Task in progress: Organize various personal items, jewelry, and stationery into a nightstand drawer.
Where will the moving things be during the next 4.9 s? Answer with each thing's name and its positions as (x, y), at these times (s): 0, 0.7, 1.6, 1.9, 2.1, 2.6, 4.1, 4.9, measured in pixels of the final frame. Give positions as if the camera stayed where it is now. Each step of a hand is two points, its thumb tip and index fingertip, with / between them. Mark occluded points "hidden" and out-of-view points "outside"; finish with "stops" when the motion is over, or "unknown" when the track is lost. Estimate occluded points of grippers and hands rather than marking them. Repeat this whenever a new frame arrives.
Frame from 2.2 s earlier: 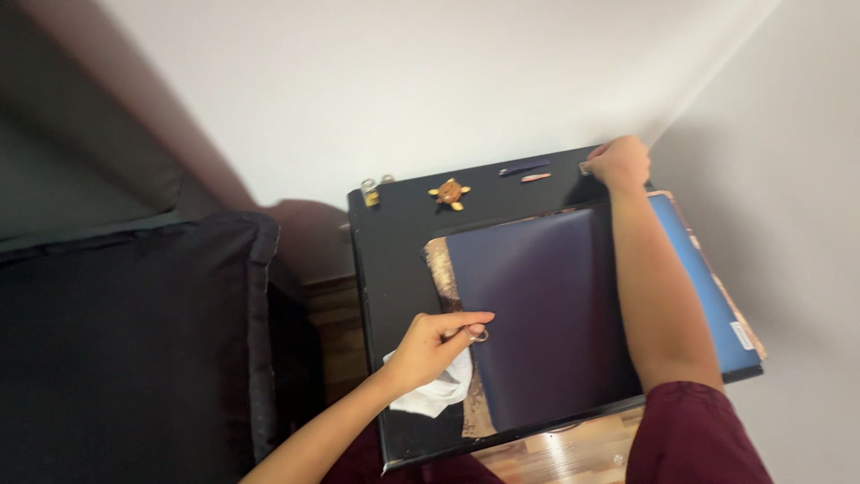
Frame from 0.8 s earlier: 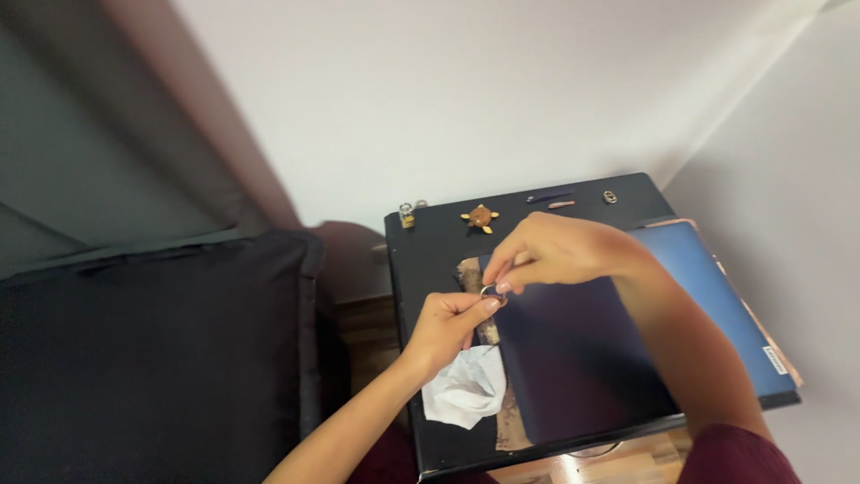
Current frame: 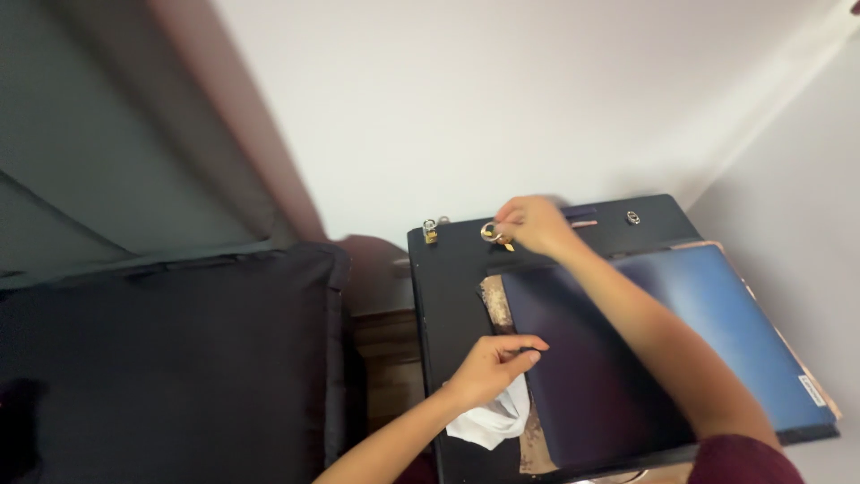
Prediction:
silver key ring: (490, 233) (470, 234) (485, 222) stops
black nightstand drawer: hidden hidden hidden hidden (632, 459) (632, 447) outside outside
left hand: (536, 356)/(546, 348) (545, 359)/(556, 352) (418, 254)/(455, 244) (423, 255)/(481, 236) (464, 270)/(510, 270) (526, 302)/(551, 319) (651, 438)/(648, 434) (651, 372)/(646, 369)
right hand: (502, 227)/(503, 219) (474, 226)/(472, 227) (500, 329)/(486, 304) (593, 389)/(584, 382) outside outside (666, 426)/(660, 415) (677, 428)/(673, 417)

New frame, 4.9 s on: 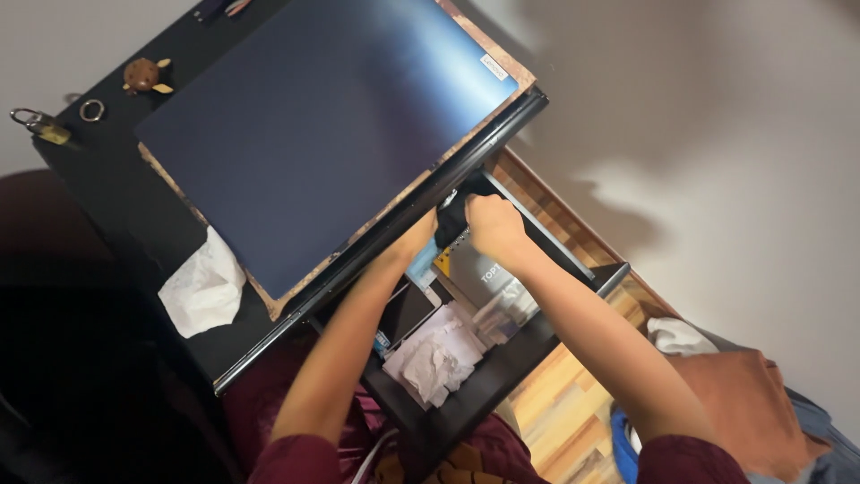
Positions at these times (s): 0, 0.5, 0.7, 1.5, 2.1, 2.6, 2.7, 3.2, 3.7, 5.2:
black nightstand drawer: (464, 312) (464, 312) (464, 312) (464, 312) (487, 293) (498, 259) (485, 254) (459, 248) (468, 278) (465, 290)
black pouch: (457, 212) (460, 207) (457, 209) (460, 209) (471, 178) (471, 178) (471, 178) (471, 178) (471, 178) hidden
left hand: (429, 190)/(429, 188) (421, 213)/(419, 205) (421, 213)/(418, 210) (425, 209)/(419, 203) (476, 202)/(464, 159) (526, 305)/(525, 271) (517, 335)/(513, 299) (450, 376)/(444, 350) (455, 449)/(419, 469) (342, 446)/(334, 466)
right hand: (480, 228)/(476, 219) (489, 199)/(483, 190) (473, 177)/(468, 172) (465, 175)/(462, 173) (531, 284)/(533, 269) (541, 272)/(532, 267) (536, 262)/(523, 258) (481, 249)/(491, 273) (525, 313)/(524, 335) (455, 300)/(499, 253)

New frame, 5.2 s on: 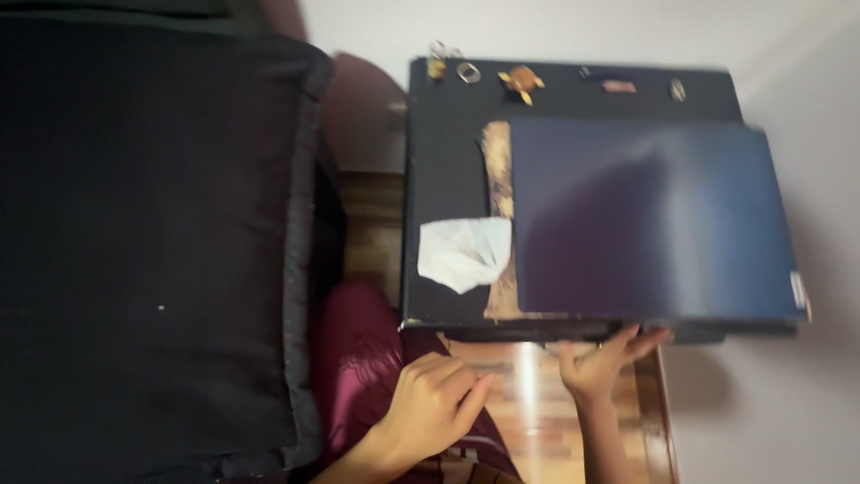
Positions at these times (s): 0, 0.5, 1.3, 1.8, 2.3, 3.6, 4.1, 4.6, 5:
black nightstand drawer: (578, 335) outside stops
white bead bracelet: hidden outside outside outside outside (444, 263) (437, 164) (394, 177) (322, 302)
left hand: (486, 382)/(467, 393) (386, 396)/(374, 419) outside outside outside (134, 459)/(134, 441) (205, 416)/(182, 434) (205, 423)/(191, 426) (281, 412)/(291, 349)

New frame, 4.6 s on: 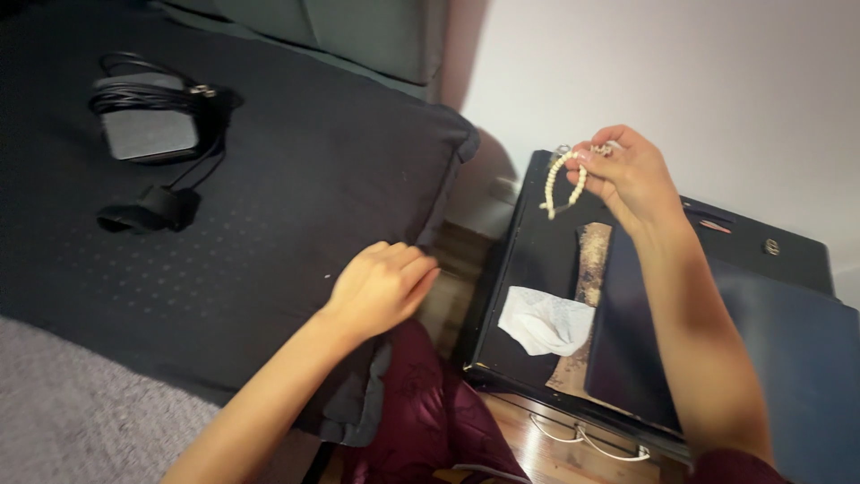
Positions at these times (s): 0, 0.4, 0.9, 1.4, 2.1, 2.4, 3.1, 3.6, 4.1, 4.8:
white bead bracelet: (564, 181) (488, 249) (458, 273) (463, 265) (477, 273) (476, 264) (485, 278) (489, 266) (488, 270) hidden
left hand: (434, 275)/(423, 275) (481, 287)/(489, 256) (464, 269)/(473, 273) (463, 261)/(478, 267) (469, 274)/(481, 285) (469, 276)/(479, 289) (470, 282)/(478, 295) (470, 286)/(476, 299) (470, 291)/(474, 304) (467, 278)/(476, 285)
right hand: (584, 154)/(593, 141) (503, 211)/(506, 206) (517, 199)/(512, 213) (471, 282)/(467, 264) (481, 258)/(488, 255) (485, 246)/(484, 246) (485, 246)/(484, 236) (499, 232)/(498, 221) (511, 213)/(518, 198) (486, 258)/(478, 253)

